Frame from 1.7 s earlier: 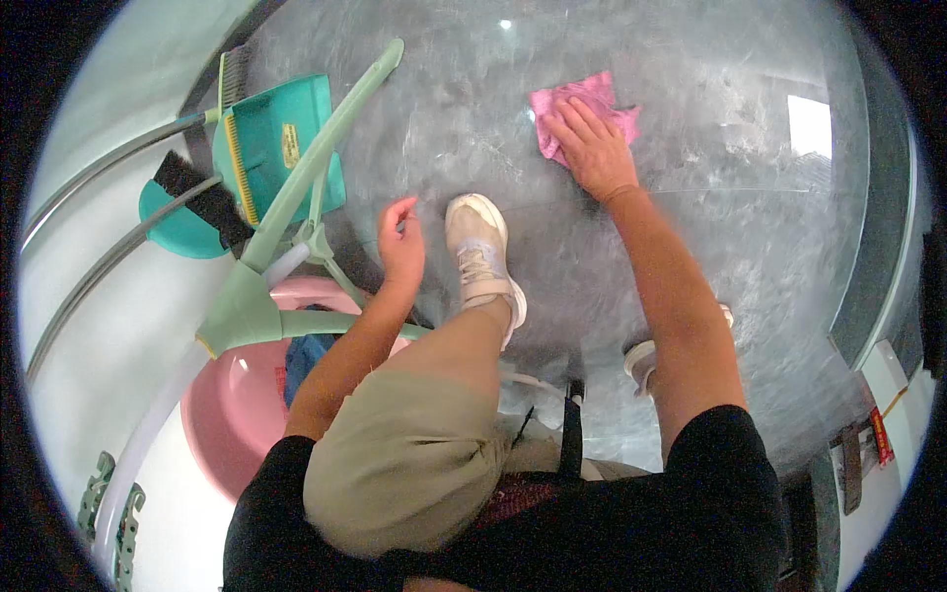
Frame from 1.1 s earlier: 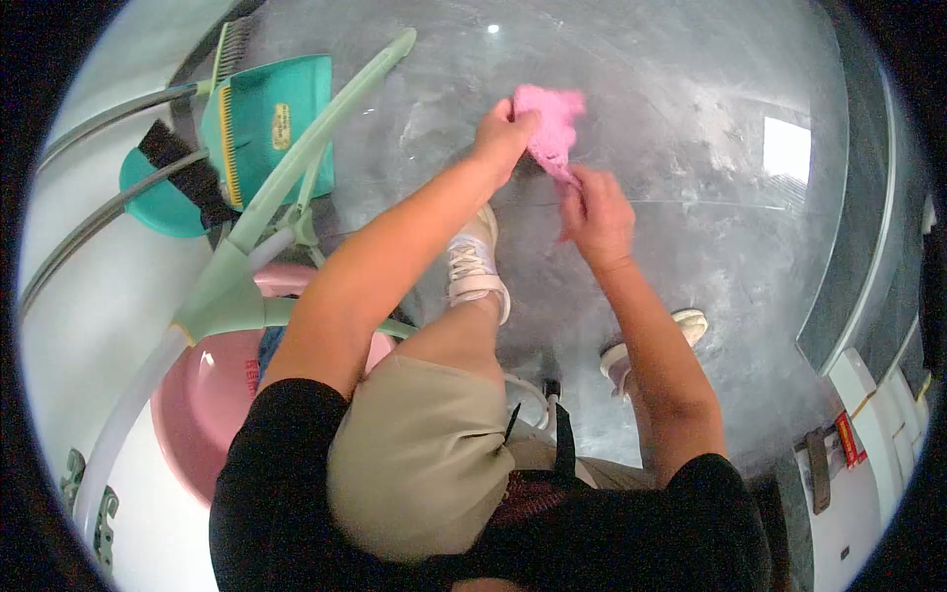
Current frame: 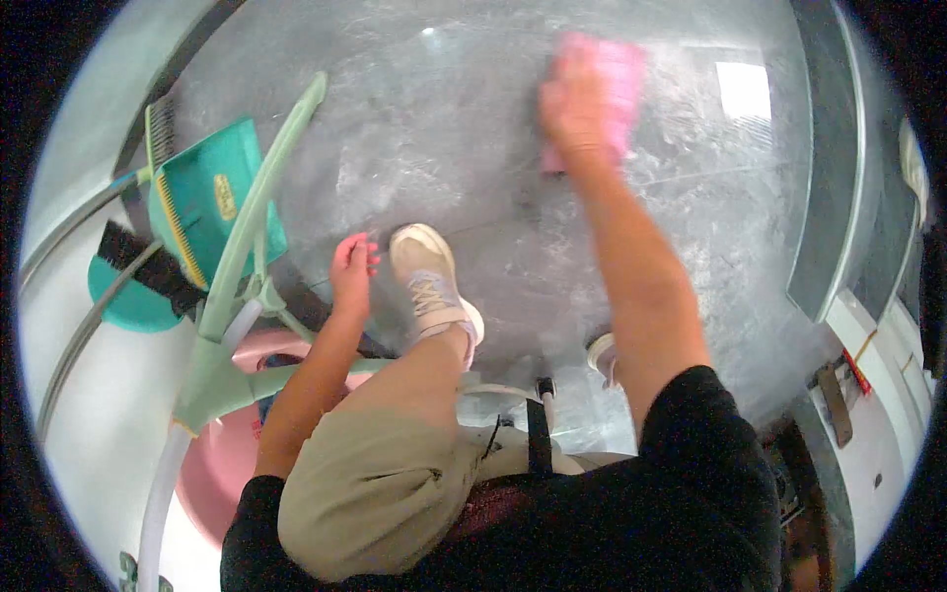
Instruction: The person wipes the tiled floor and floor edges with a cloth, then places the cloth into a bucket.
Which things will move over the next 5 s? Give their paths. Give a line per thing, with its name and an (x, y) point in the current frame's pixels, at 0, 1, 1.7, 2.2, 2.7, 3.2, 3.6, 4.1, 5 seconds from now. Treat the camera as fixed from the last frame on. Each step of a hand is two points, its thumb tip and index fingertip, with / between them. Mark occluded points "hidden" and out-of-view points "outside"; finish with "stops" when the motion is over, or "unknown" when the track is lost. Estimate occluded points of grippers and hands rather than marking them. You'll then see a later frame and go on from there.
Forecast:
pink cleaning cloth: (598, 101) (368, 156) (340, 83) (307, 101) (297, 124) (301, 131) (332, 128) (344, 209) (395, 115)
left hand: (360, 242)/(365, 235) (359, 260)/(362, 254) (374, 241)/(376, 235) (368, 241)/(374, 238) (372, 249)/(376, 246) (377, 245)/(381, 241) (342, 184)/(317, 165) (330, 250)/(327, 241) (313, 198)/(310, 182)
right hand: (548, 86)/(561, 54) (348, 192)/(319, 191) (300, 103)/(300, 98) (304, 116)/(291, 108) (288, 147)/(280, 142) (284, 166)/(262, 153) (355, 102)/(341, 92) (406, 230)/(387, 224) (380, 126)/(366, 108)

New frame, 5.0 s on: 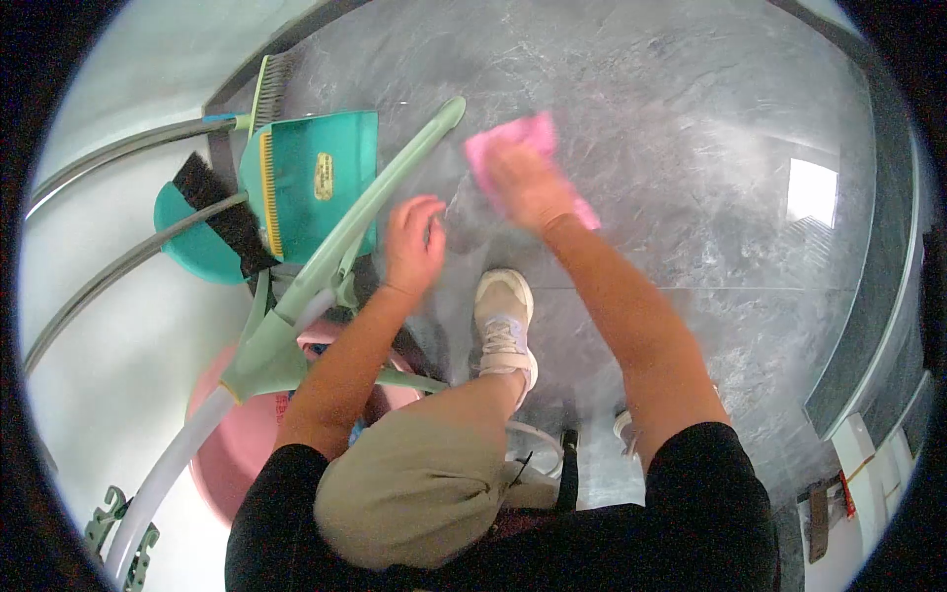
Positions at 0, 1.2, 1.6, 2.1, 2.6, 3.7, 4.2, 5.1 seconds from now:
pink cleaning cloth: (525, 166) (713, 151) (667, 221) (580, 271) (707, 258) (687, 147) stops
left hand: (431, 219)/(434, 204) (466, 274)/(469, 268) (456, 271)/(462, 261) (476, 254)/(481, 247) (508, 251)/(513, 244) (493, 257)/(491, 251) (472, 290)/(469, 282) (635, 129)/(645, 122)
right hand: (508, 170)/(500, 148) (695, 153)/(710, 131) (657, 251)/(657, 214) (565, 290)/(563, 265) (695, 260)/(705, 231) (797, 460)/(809, 448) (627, 499)/(633, 492) (713, 270)/(712, 260)

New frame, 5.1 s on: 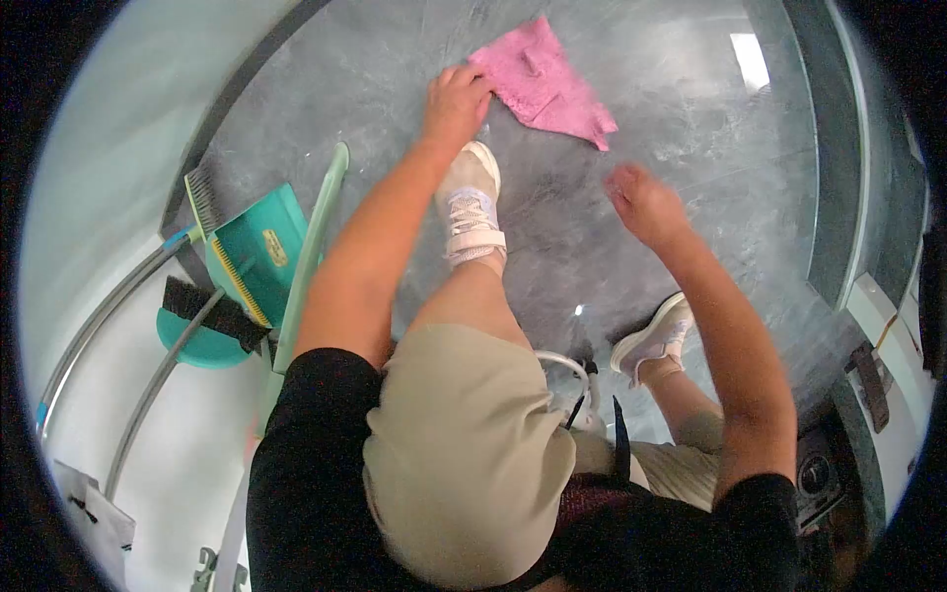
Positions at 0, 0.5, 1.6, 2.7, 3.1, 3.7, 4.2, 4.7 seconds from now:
pink cleaning cloth: (542, 83) (538, 78) (498, 92) (196, 125) (297, 1) outside outside outside
left hand: (488, 97)/(493, 86) (483, 95)/(491, 84) (532, 133)/(513, 68) (199, 110)/(202, 109) outside outside outside outside
right hand: (614, 192)/(611, 182) (547, 109)/(554, 103) (638, 180)/(642, 183) (653, 229)/(656, 233) (723, 308)/(719, 291) (726, 342)/(732, 295) (776, 363)/(795, 309) (777, 360)/(791, 308)

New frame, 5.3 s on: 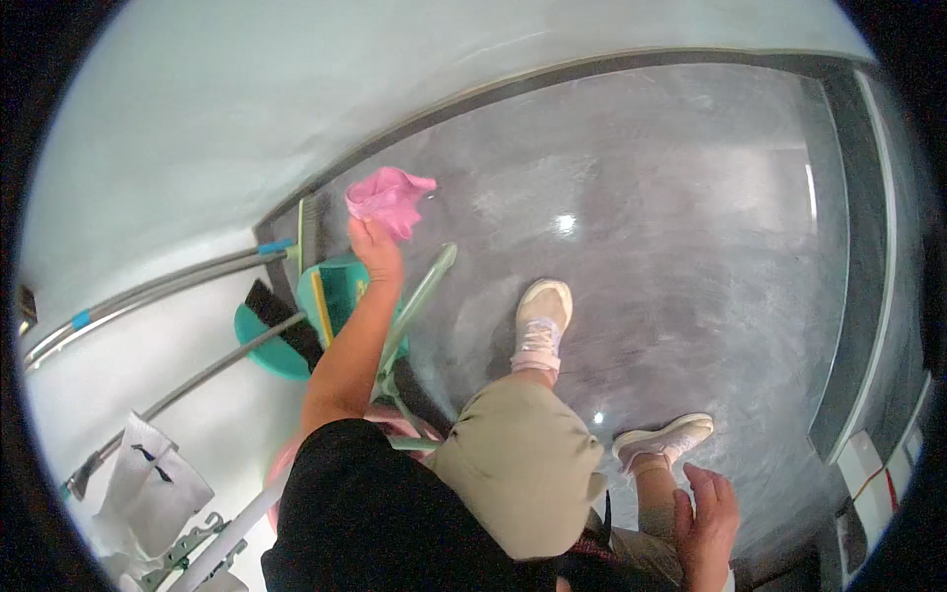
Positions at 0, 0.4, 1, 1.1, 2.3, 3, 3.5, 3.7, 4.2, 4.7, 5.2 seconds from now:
pink cleaning cloth: (388, 200) (323, 184) (434, 182) (471, 181) (394, 194) (454, 180) (531, 224) (493, 170) (664, 189) (632, 104) (646, 93)
left hand: (376, 218)/(375, 210) (326, 195)/(316, 198) (458, 181)/(432, 170) (486, 188)/(459, 170) (407, 190)/(383, 190) (477, 190)/(451, 165) (550, 245)/(523, 208) (524, 177)/(483, 161) (658, 204)/(657, 168) (646, 106)/(623, 87) (651, 109)/(631, 77)
right hand: (680, 496)/(688, 471) (670, 476)/(675, 457) (667, 461)/(671, 443) (666, 461)/(671, 444) (665, 480)/(672, 458) (651, 478)/(657, 456) (643, 484)/(657, 462) (652, 487)/(666, 467) (648, 486)/(664, 456) (657, 494)/(674, 461) (709, 499)/(734, 464)

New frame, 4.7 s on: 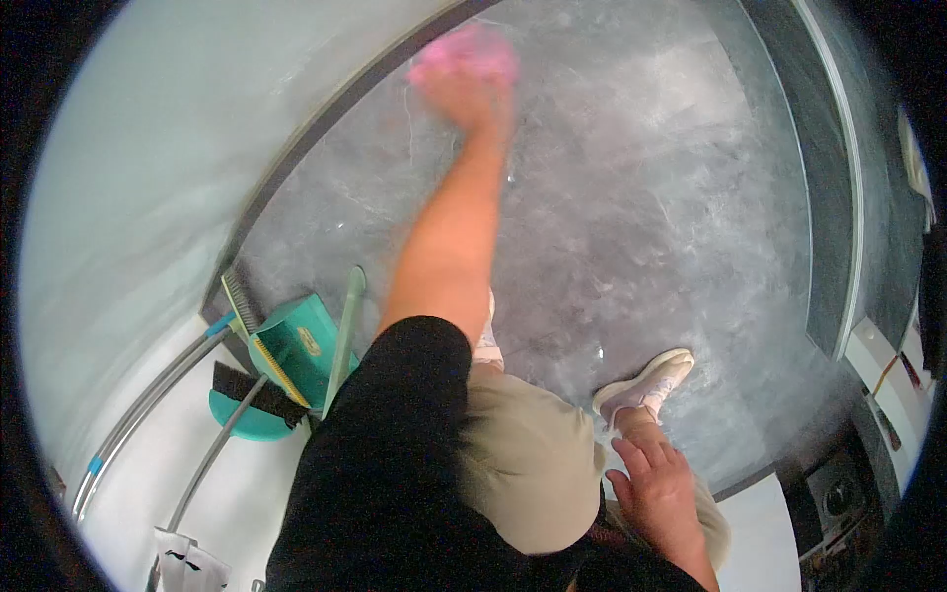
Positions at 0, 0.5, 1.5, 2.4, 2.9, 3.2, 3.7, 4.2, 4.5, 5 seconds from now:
pink cleaning cloth: (465, 62) (492, 39) (490, 173) (630, 268) (662, 298) (662, 298) (662, 298) (656, 286) (646, 280) (587, 164)
left hand: (483, 57)/(455, 47) (506, 54)/(472, 28) (507, 173)/(495, 148) (622, 283)/(643, 262) (512, 232)/(515, 217) (443, 257)/(445, 244) (457, 262)/(454, 236) (505, 151)/(507, 134) (494, 141)/(496, 123) (524, 140)/(536, 135)
right hand: (612, 481)/(622, 446) (667, 485)/(687, 446) (641, 530)/(656, 496) (628, 551)/(646, 518) (615, 586)/(625, 578) (601, 569)/(605, 559) (627, 564)/(633, 554) (662, 304)/(668, 285) (632, 290)/(636, 275) (577, 196)/(560, 167)

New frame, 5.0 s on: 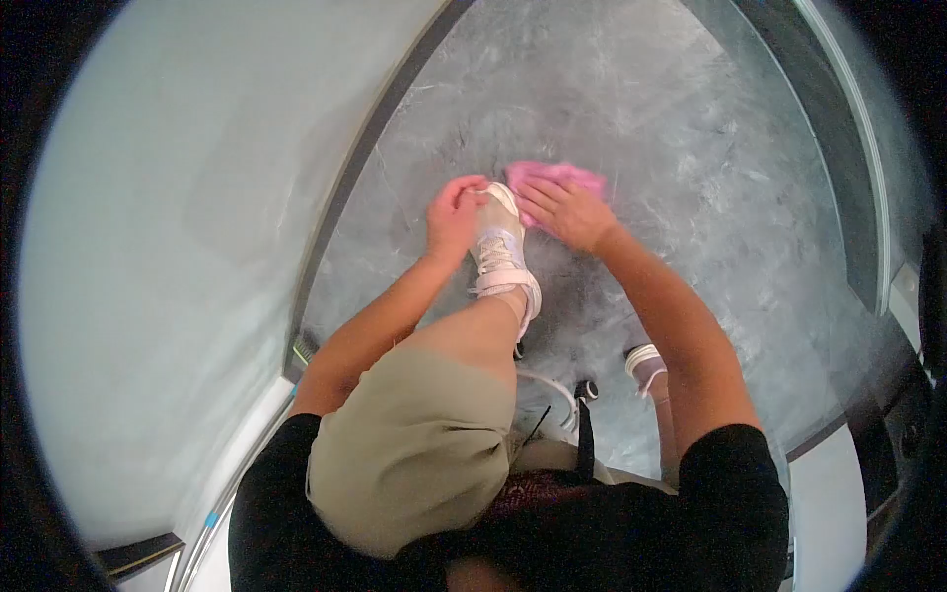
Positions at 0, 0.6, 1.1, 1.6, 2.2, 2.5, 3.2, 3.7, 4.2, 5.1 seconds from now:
pink cleaning cloth: (553, 189) (514, 142) (462, 122) outside (495, 25) outside (731, 20) (593, 16) (786, 75) (738, 49)
left hand: (483, 191)/(494, 181) (454, 210)/(464, 202) (438, 243)/(447, 235) (443, 247)/(450, 242) (453, 254)/(458, 249) (446, 239)/(450, 234) (445, 242)/(451, 237) (457, 242)/(461, 238) (445, 231)/(450, 227) (435, 228)/(441, 226)
right hand: (551, 223)/(528, 201) (505, 164)/(483, 138) (452, 134)/(443, 119) outside (478, 32)/(478, 14) outside (727, 15)/outside (574, 31)/(567, 1) (773, 57)/(777, 41) (714, 41)/(719, 18)

